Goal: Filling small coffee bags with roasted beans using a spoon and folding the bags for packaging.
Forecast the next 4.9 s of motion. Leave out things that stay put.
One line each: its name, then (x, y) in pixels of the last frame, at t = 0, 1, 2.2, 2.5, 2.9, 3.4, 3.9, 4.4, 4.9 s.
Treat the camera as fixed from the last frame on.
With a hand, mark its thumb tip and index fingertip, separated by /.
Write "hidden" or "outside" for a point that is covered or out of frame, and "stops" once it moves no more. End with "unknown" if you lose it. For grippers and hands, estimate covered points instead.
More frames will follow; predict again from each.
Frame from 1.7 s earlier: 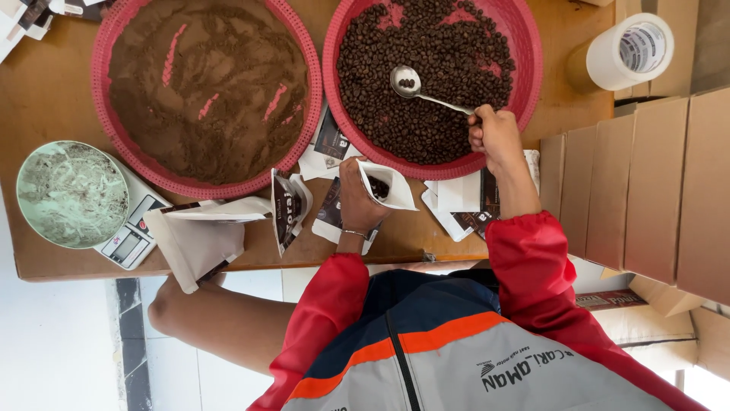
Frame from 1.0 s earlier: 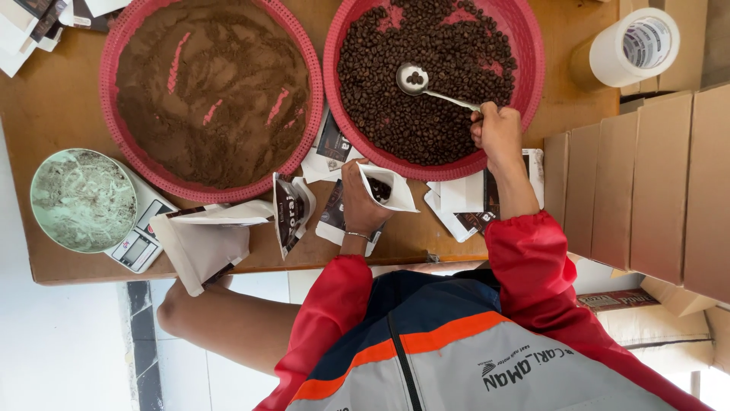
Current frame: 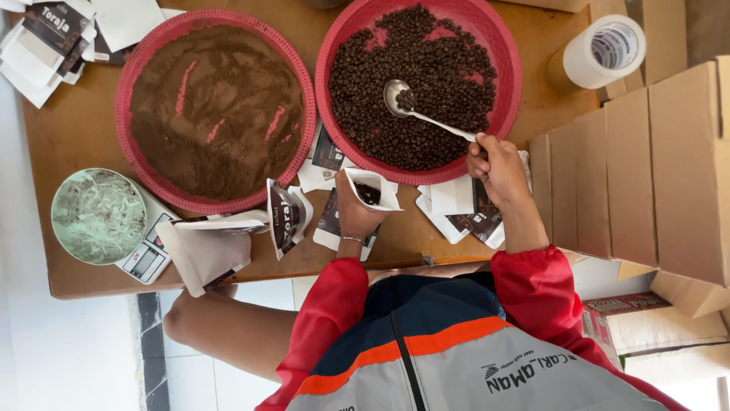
long metal spoon: (427, 119) (421, 165) (449, 160) (450, 163) (456, 162) (469, 167) (464, 192) (457, 204) (465, 198)
left hand: (400, 201)/(361, 170) (390, 199)/(356, 167) (391, 200)/(357, 169) (391, 199)/(357, 167) (392, 200)/(358, 168) (392, 200)/(353, 172) (389, 200)/(352, 172) stops
right hand: (478, 133)/(474, 151) (484, 189)/(471, 221) (504, 208)/(476, 209) (502, 206)/(476, 208) (503, 203)/(477, 207) (513, 219)/(484, 221) (501, 243)/(475, 242) (497, 255)/(469, 253) (500, 252)/(471, 248)

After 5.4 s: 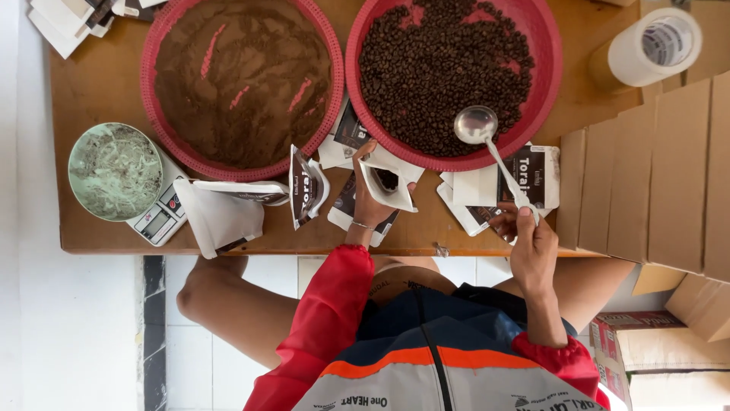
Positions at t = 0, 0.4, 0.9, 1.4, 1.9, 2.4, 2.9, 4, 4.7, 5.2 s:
long metal spoon: (496, 155) (460, 125) (466, 138) (467, 140) (454, 139) (484, 141) (449, 148) (435, 139) (486, 127) (510, 136)
open white and brown coffee pouch: (386, 185) (381, 186) (380, 181) (395, 165) (351, 176) (367, 186) stops
left hand: (417, 184)/(377, 146) (420, 181)/(376, 141) (415, 184)/(380, 140) (422, 185)/(377, 135) (409, 173)/(380, 156) (416, 202)/(372, 164) (413, 197)/(362, 161) (406, 183)/(373, 159) stops
right hand: (527, 208)/(497, 209) (495, 170)/(470, 174) (495, 173)/(482, 181) (488, 171)/(477, 181) (478, 171)/(463, 171) (508, 173)/(496, 162) (474, 180)/(465, 161) (462, 165)/(449, 152) (518, 166)/(505, 149) (555, 163)/(523, 163)

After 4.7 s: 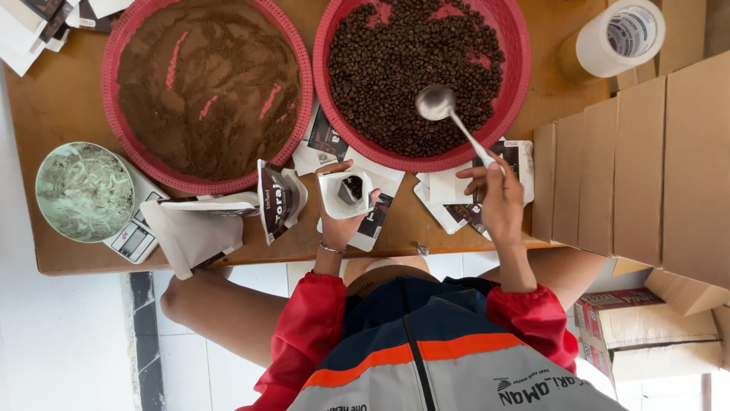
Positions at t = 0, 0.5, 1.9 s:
long metal spoon: (462, 128) (488, 134) (499, 113)
right hand: (496, 167)/(483, 149) (533, 160)/(502, 160) (537, 146)/(532, 133)

